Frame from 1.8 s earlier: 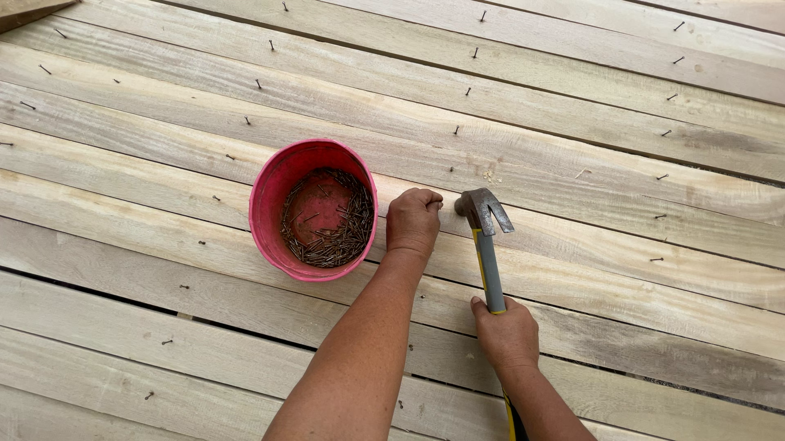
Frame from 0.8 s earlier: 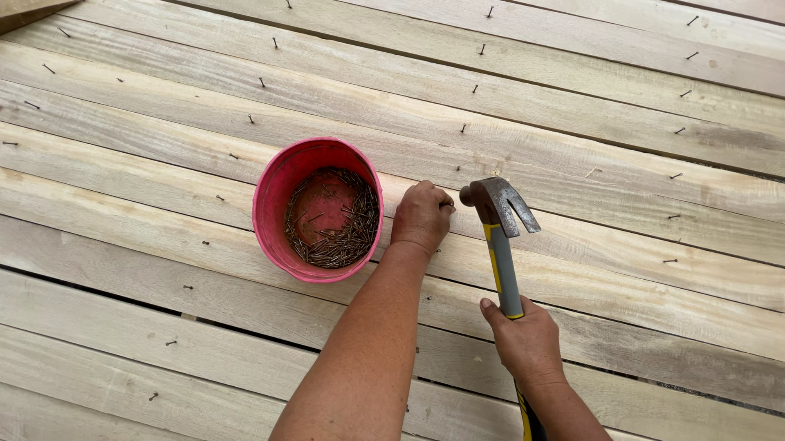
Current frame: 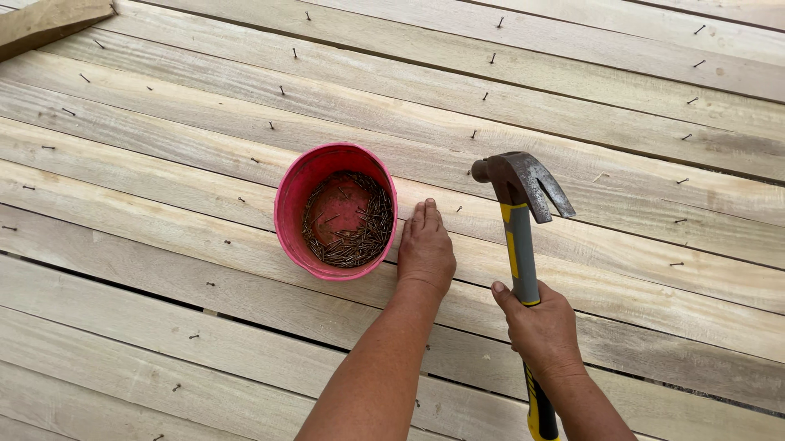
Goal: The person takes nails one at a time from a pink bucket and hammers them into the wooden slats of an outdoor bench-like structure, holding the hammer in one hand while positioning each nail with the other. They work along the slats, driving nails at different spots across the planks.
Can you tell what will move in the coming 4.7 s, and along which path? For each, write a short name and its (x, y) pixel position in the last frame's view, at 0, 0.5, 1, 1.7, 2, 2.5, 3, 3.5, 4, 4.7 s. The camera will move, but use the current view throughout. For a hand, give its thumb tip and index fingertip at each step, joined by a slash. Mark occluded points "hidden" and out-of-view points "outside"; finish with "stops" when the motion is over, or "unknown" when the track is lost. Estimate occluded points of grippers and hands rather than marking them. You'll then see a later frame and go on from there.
claw hammer with grey and yellow handle: (520, 245) (504, 247) (515, 250) (488, 256) (538, 288) (567, 315) (556, 311) (572, 319) (661, 353) (652, 347)
pink bucket of nails: (336, 211) (336, 211) (336, 211) (336, 211) (336, 211) (336, 211) (389, 179) (516, 243) (523, 261) (497, 230)
left hand: (438, 239)/(432, 205) (439, 240)/(436, 208) (441, 239)/(435, 209) (438, 233)/(436, 206) (436, 236)/(434, 206) (402, 221)/(388, 159) (418, 234)/(421, 223) (528, 294)/(527, 285) (529, 305)/(528, 297) (518, 260)/(513, 242)
right hand: (493, 287)/(506, 311) (492, 294)/(503, 316) (504, 298)/(514, 312) (485, 304)/(497, 320) (521, 329)/(531, 345) (546, 353)/(554, 368) (540, 349)/(547, 361) (562, 367)/(569, 379) (647, 402)/(652, 414) (640, 394)/(642, 411)

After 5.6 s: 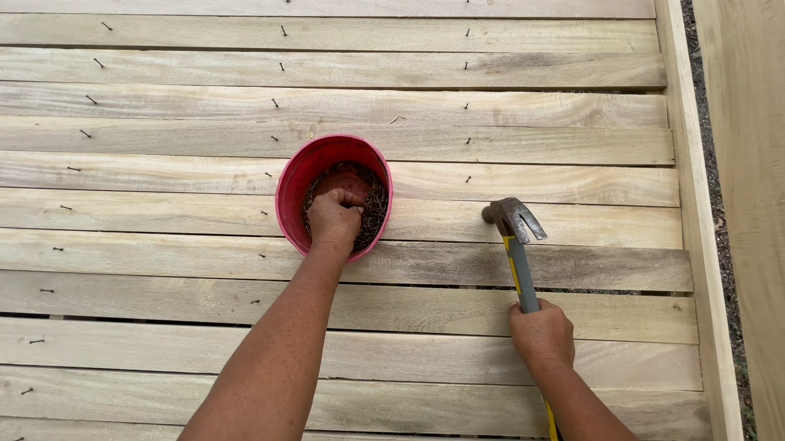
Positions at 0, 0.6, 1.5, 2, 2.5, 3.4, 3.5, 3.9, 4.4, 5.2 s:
claw hammer with grey and yellow handle: (519, 265) (516, 264) (510, 267) (511, 268) (516, 269) (528, 252) (527, 257) (511, 250) (514, 249) (510, 257)
left hand: (358, 210)/(359, 205) (358, 206)/(366, 199) (464, 215)/(464, 213) (466, 216)/(465, 216) (468, 223)/(466, 220) (441, 243)/(444, 230) (442, 240)/(443, 226) (441, 243)/(440, 220) (442, 242)/(438, 218) (448, 235)/(445, 216)

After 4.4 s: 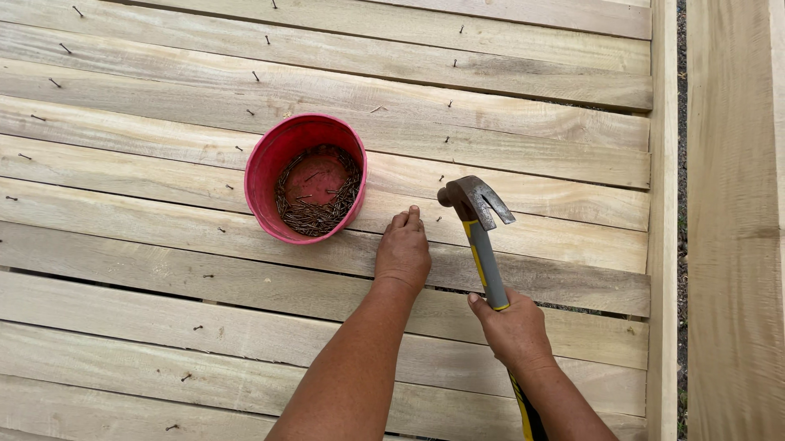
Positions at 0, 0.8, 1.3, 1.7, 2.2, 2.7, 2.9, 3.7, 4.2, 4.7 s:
claw hammer with grey and yellow handle: (485, 255) (480, 263) (493, 267) (494, 268) (489, 267) (485, 267) (483, 265) (483, 266) (476, 285) (480, 285)
small dark nail: hidden hidden hidden hidden hidden hidden (341, 195) (421, 215) (421, 249) (419, 246)
left hand: (416, 240)/(415, 215) (422, 234)/(423, 214) (351, 190)/(355, 172) (342, 199)/(347, 180) (353, 194)/(353, 190) (351, 198)/(355, 192) (343, 197)/(343, 194) (422, 217)/(422, 212) (422, 251)/(420, 249) (420, 248)/(417, 244)
right hand: (471, 298)/(483, 308) (471, 307)/(484, 323) (473, 306)/(480, 327) (474, 305)/(482, 325) (472, 307)/(477, 327) (469, 304)/(475, 321) (468, 303)/(474, 321) (464, 303)/(471, 327) (460, 325)/(467, 344) (468, 325)/(477, 334)

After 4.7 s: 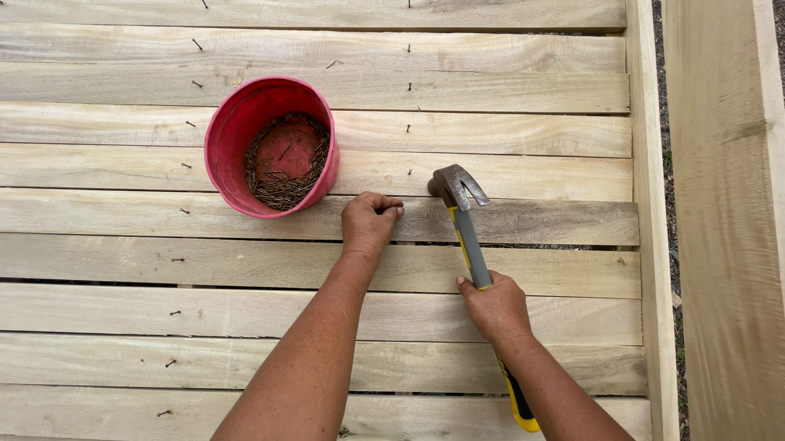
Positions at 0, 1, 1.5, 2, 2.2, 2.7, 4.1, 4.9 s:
claw hammer with grey and yellow handle: (467, 239) (471, 240) (465, 261) (468, 248) (458, 260) (461, 262) (482, 249) (485, 252)
left hand: (402, 210)/(398, 206) (413, 215)/(413, 217) (414, 215)/(412, 215) (392, 216)/(395, 214) (390, 224)/(395, 217) (391, 219)/(396, 215) (352, 204)/(352, 168) (342, 181)/(341, 180)
right hand: (458, 280)/(470, 289) (461, 284)/(471, 297) (456, 301)/(470, 312) (458, 289)/(472, 304) (464, 299)/(478, 319) (462, 299)/(475, 312) (469, 288)/(484, 302) (473, 290)/(483, 308)

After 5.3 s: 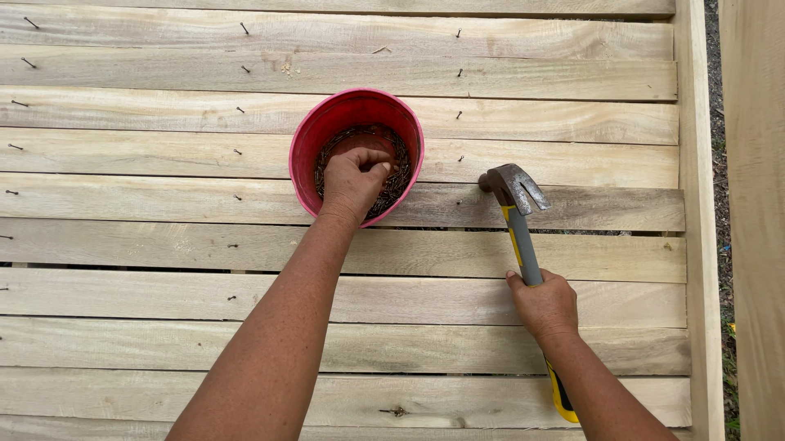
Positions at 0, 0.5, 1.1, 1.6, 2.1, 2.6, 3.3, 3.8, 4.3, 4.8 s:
claw hammer with grey and yellow handle: (519, 236) (516, 229) (503, 277) (505, 285) (507, 288) (508, 276) (514, 274) (514, 275) (511, 275) (507, 263)
small dark nail: (388, 165) (464, 191) (455, 242) (457, 246) stops
left hand: (383, 170)/(387, 160) (458, 189)/(458, 183) (449, 234)/(450, 230) (450, 238)/(450, 237) (451, 238)/(449, 235) (427, 243)/(427, 241) (426, 242)/(429, 241) (427, 242)/(430, 241) (427, 244)/(431, 242) (438, 223)/(438, 222)
right hand: (508, 275)/(516, 293) (504, 270)/(515, 286) (498, 321)/(511, 331) (499, 326)/(510, 338) (501, 328)/(511, 335) (500, 319)/(512, 327) (496, 317)/(504, 333) (496, 317)/(506, 335) (499, 321)/(509, 336) (496, 307)/(507, 317)

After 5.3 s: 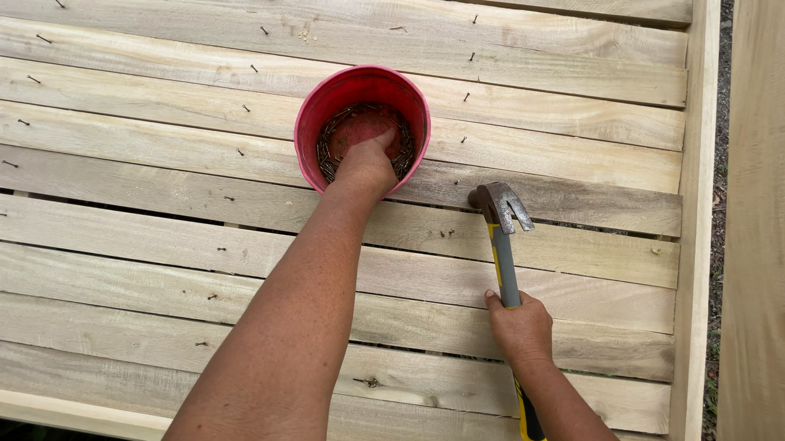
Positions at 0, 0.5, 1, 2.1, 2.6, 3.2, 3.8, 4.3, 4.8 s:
claw hammer with grey and yellow handle: (503, 255) (503, 258) (500, 255) (504, 243) (508, 257) (497, 304) (488, 302) (486, 308) (487, 312)
pink bucket of nails: (362, 132) (371, 138) (367, 133) (376, 134) (376, 133) (375, 149) stops
left hand: (378, 170)/(394, 126) (401, 178)/(407, 173) (388, 160)/(389, 157) (381, 173)/(384, 169) (395, 201)/(401, 198) (443, 253)/(445, 252) (442, 259)/(439, 258) (435, 254)/(433, 253) (440, 258)/(438, 257)
right hand: (487, 294)/(495, 316) (489, 295)/(496, 316) (485, 293)/(492, 314) (488, 282)/(496, 302) (481, 296)/(491, 316) (471, 348)/(477, 369) (465, 347)/(473, 370) (477, 356)/(489, 363) (478, 357)/(491, 362)

